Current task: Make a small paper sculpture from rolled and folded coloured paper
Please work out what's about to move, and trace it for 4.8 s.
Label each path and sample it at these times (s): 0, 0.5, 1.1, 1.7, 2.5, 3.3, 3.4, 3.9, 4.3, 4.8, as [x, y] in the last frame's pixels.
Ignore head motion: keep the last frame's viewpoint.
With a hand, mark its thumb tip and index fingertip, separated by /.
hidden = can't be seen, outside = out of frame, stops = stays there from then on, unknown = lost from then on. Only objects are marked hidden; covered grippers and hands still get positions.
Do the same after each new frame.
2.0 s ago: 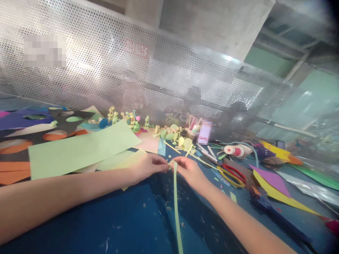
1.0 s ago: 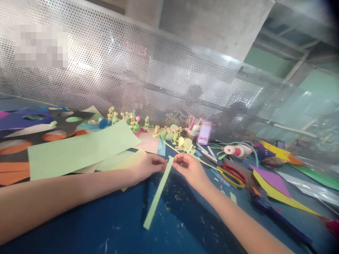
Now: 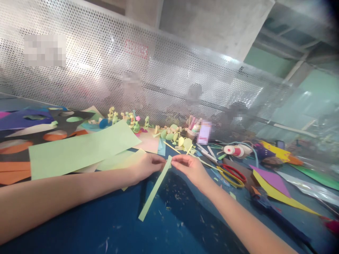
light green paper strip: [157, 186] [159, 189] [152, 172] [179, 153] [171, 157] stops

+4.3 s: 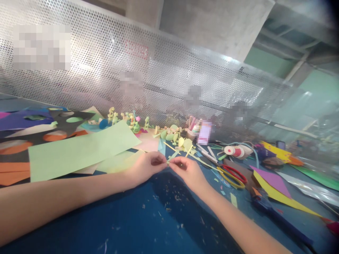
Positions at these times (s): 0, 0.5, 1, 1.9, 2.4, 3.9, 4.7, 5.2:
light green paper strip: [171, 159] [171, 160] [168, 163] [167, 170] [169, 171] [179, 168] [181, 169] [169, 158]

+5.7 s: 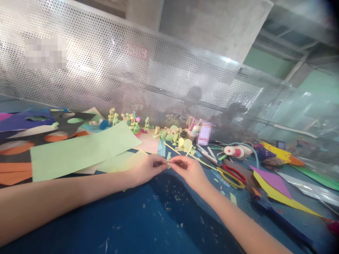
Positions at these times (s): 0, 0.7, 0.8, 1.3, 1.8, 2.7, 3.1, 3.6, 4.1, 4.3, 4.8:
light green paper strip: [169, 159] [169, 162] [169, 164] [166, 166] [171, 156] [166, 157] [165, 152] [167, 157] [168, 157] [168, 156] [168, 159]
left hand: [167, 166]/[168, 168] [168, 162]/[168, 165] [168, 162]/[168, 167] [166, 159]/[166, 165] [168, 162]/[167, 167] [169, 166]/[167, 169] stops

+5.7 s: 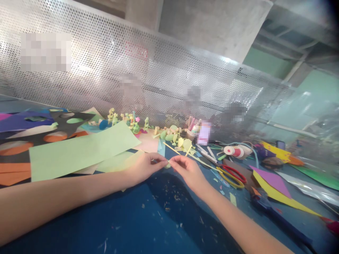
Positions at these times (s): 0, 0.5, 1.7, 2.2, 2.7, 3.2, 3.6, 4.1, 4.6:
light green paper strip: [168, 165] [165, 168] [163, 161] [166, 151] [166, 152] [169, 154] [171, 153] [171, 154] [167, 166]
right hand: [171, 162]/[169, 164] [170, 169]/[165, 166] [170, 166]/[168, 166] stops

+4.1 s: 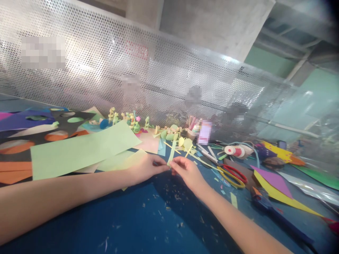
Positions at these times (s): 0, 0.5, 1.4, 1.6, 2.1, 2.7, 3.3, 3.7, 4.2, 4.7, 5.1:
light green paper strip: [172, 153] [168, 166] [169, 167] [167, 170] [166, 171] [168, 162] [168, 155] [168, 155] [170, 157] [168, 166] [168, 168]
right hand: [170, 163]/[170, 166] [171, 165]/[168, 165] [174, 158]/[173, 160] [173, 159]/[172, 160] [172, 159]/[172, 160] [170, 167]/[168, 164] [171, 162]/[172, 162] [170, 164]/[171, 159] [171, 162]/[172, 162] [171, 164]/[169, 164] [171, 162]/[170, 164]

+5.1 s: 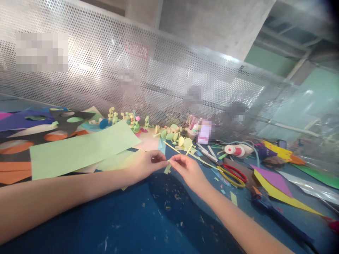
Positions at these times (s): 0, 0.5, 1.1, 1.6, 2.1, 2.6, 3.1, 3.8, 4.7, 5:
light green paper strip: [168, 167] [166, 166] [167, 160] stops
left hand: [169, 162]/[166, 164] [168, 161]/[167, 162] [167, 161]/[167, 160] [168, 163]/[168, 161] [168, 161]/[169, 161] [169, 163]/[169, 162] [169, 163]/[170, 162] [170, 164]/[172, 159] [169, 165]/[170, 156] [168, 163]/[170, 156]
right hand: [171, 161]/[169, 164] [171, 163]/[170, 161] [170, 164]/[171, 163] [169, 163]/[171, 160] [171, 162]/[171, 161] [170, 163]/[169, 158] [171, 162]/[172, 158] [171, 162]/[173, 158] [172, 163]/[168, 161] [172, 161]/[172, 161]

